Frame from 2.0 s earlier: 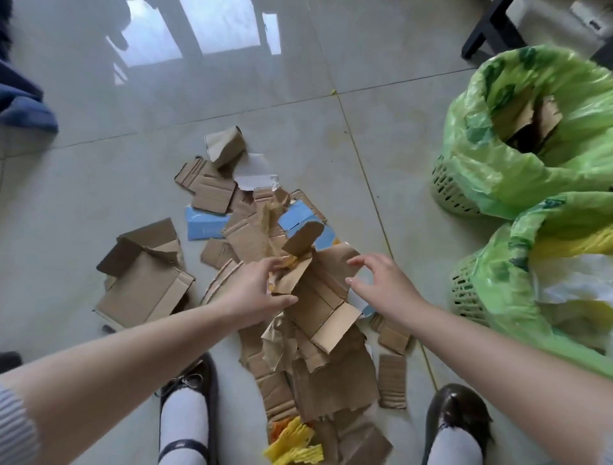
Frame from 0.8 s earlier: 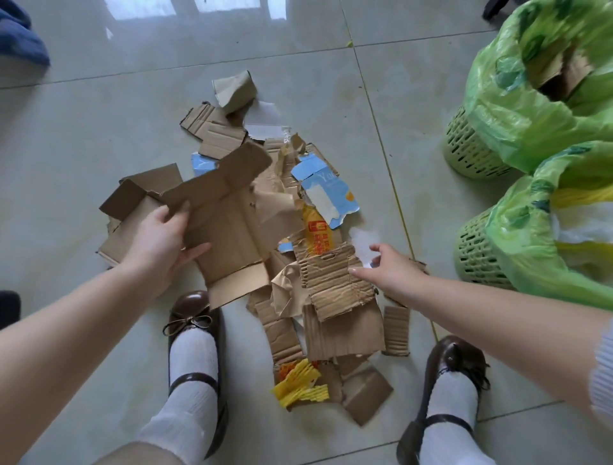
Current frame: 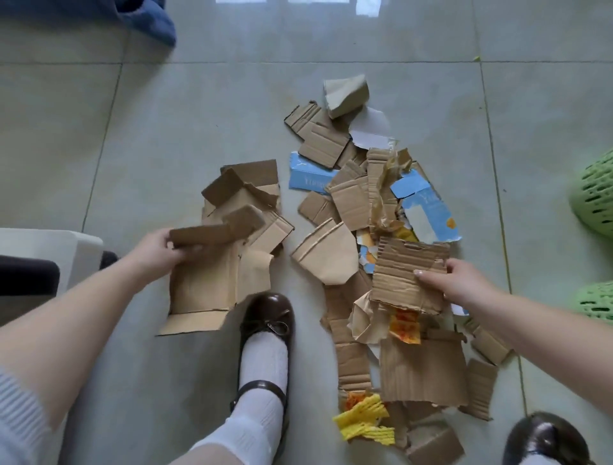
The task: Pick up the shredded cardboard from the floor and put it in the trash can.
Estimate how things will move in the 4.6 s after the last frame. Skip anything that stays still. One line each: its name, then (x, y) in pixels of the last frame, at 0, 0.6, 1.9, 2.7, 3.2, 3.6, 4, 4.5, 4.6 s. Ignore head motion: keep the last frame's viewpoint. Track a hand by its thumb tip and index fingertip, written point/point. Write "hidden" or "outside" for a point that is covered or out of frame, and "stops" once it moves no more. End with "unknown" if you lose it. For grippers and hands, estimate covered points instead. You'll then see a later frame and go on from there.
unfolded brown cardboard box: (213, 273) (244, 251) (256, 222) (276, 137) outside outside outside outside outside
flat cardboard box with flaps: (247, 201) (242, 186) (253, 181) (263, 33) hidden hidden hidden hidden hidden
corrugated cardboard bunch with orange tape: (410, 275) (426, 278) (418, 216) (541, 152) hidden hidden outside outside outside
left hand: (202, 248)/(204, 240) (240, 228)/(230, 227) (255, 206)/(225, 198) (251, 117)/(250, 96) outside unknown
right hand: (410, 273)/(420, 269) (421, 275)/(444, 259) (419, 211)/(426, 211) (541, 158)/(547, 139) outside unknown

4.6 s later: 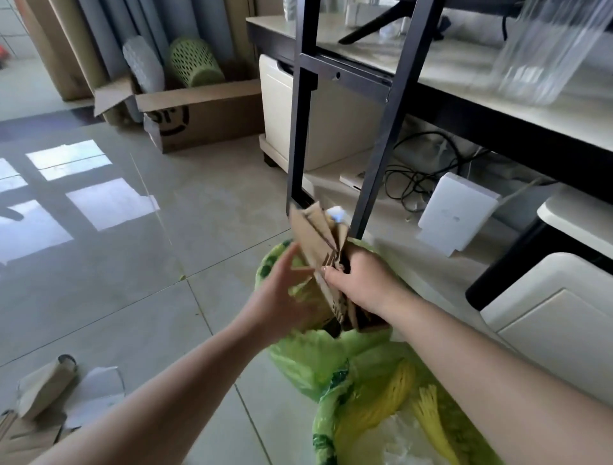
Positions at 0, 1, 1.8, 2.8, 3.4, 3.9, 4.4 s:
unfolded brown cardboard box: (321, 254) (307, 269) (298, 264) (270, 344) hidden hidden hidden
corrugated cardboard bunch with orange tape: (337, 254) (339, 267) (321, 264) (285, 339) hidden hidden hidden
left hand: (321, 306)/(300, 235) (301, 306)/(312, 294) (305, 293)/(313, 287) outside outside outside outside
right hand: (320, 266)/(322, 259) (324, 308)/(304, 268) (336, 307)/(315, 286) outside outside outside outside

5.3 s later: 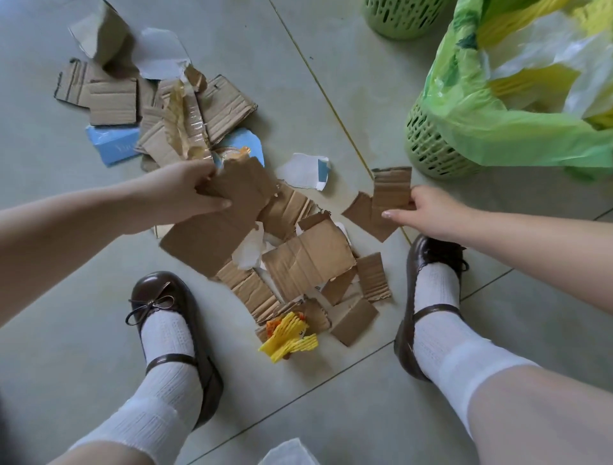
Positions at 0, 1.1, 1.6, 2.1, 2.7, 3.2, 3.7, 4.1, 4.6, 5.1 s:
bunch of brown cardboard strips: (222, 216) (236, 286) (212, 217) (224, 183) hidden outside outside outside outside hidden
bunch of small corrugated scraps: (383, 201) (371, 229) (317, 242) (328, 212) outside outside outside outside outside hidden
white and blue carton piece with scraps: (241, 147) (241, 147) (241, 147) (241, 147) (241, 147) (241, 147) (241, 147) (241, 147) (241, 147) (225, 160)
left hand: (231, 205)/(221, 198) (233, 291)/(243, 273) (223, 203)/(217, 184) (228, 165)/(221, 150) outside outside outside outside outside (211, 189)/(216, 157)
right hand: (380, 213)/(385, 206) (375, 243)/(376, 236) (320, 243)/(330, 235) (334, 211)/(334, 185) outside outside outside outside outside (298, 167)/(290, 146)

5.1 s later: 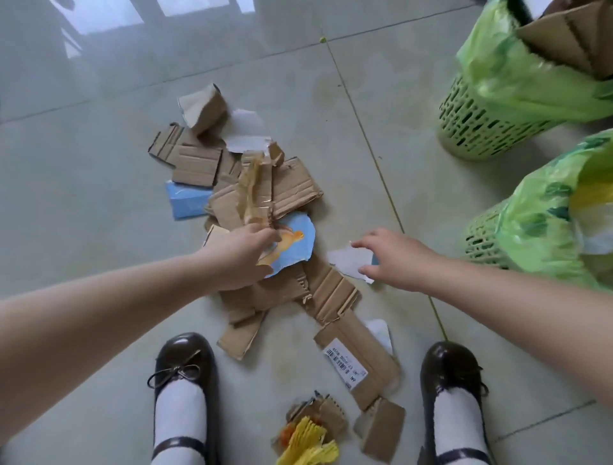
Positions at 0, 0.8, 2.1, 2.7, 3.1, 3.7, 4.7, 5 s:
white and blue carton piece with scraps: (287, 242) (287, 226) (201, 245) (157, 217) (174, 169) (222, 205) (214, 162) (192, 152)
white-blue scrap with taped cardboard: (351, 261) (361, 266) (283, 282) (292, 227) (279, 181) (264, 176) (304, 148) (319, 143)
left hand: (270, 268)/(280, 236) (270, 238)/(280, 232) (194, 234)/(182, 229) (138, 215)/(147, 214) (156, 165)/(171, 174) (214, 187)/(209, 186) (209, 157)/(194, 153) (184, 145)/(174, 144)
right hand: (357, 265)/(350, 240) (363, 278)/(367, 235) (282, 278)/(282, 262) (301, 238)/(295, 230) (280, 179)/(283, 176) (257, 170)/(278, 164) (310, 149)/(312, 143) (325, 143)/(325, 137)

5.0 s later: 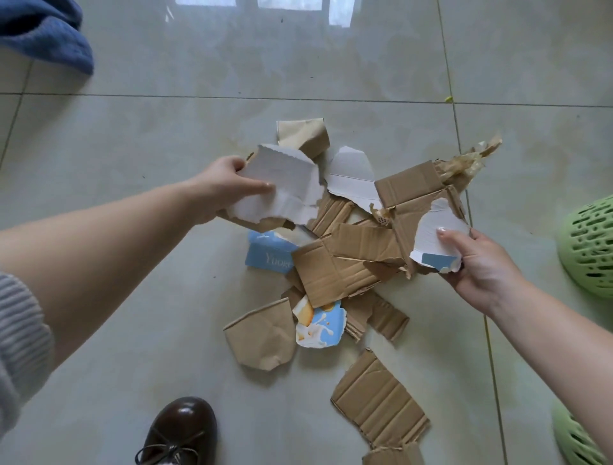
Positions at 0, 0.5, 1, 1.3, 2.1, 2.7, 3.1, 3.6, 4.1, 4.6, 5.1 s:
white and blue carton piece with scraps: (276, 187) (262, 157) outside hidden outside outside outside stops
white-blue scrap with taped cardboard: (428, 228) (481, 227) hidden hidden outside outside outside stops
ribbed brown cardboard pieces: (379, 401) (379, 401) (379, 401) (379, 401) (379, 401) (379, 401) (379, 401) (379, 401) (393, 417) (374, 400) (358, 320)
cardboard pieces with barcode label: (393, 456) (393, 456) (393, 456) (393, 456) (393, 456) (393, 456) (393, 456) (393, 456) (393, 456) outside (417, 419)
left hand: (275, 184)/(261, 176) (247, 156)/(246, 149) unknown
right hand: (436, 230)/(438, 223) (490, 238)/(488, 228) unknown

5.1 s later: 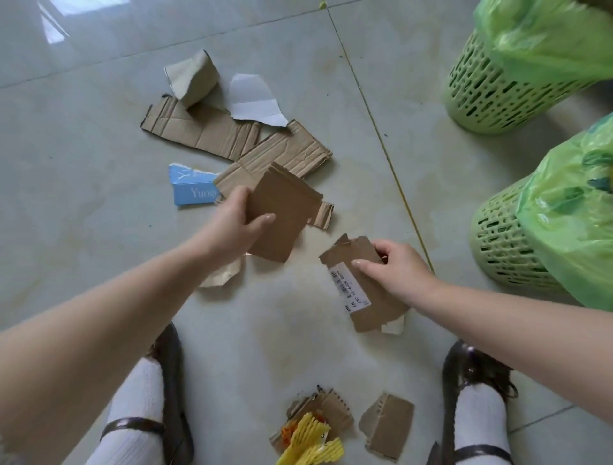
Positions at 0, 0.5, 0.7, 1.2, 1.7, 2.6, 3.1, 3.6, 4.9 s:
ribbed brown cardboard pieces: (281, 211) (269, 161) (274, 167) (220, 120) (125, 188) outside hidden outside outside
cardboard pieces with barcode label: (362, 283) (321, 237) (318, 237) (316, 221) (282, 231) (428, 80) outside outside outside
left hand: (275, 212)/(264, 201) (276, 163)/(252, 154) (279, 172)/(254, 158) (226, 110)/(202, 106) (131, 181)/(128, 177) outside unknown
right hand: (352, 260)/(352, 255) (299, 209)/(312, 200) (295, 210)/(304, 199) (300, 187)/(302, 189) (260, 212)/(280, 192) (427, 62)/(428, 52) outside outside outside

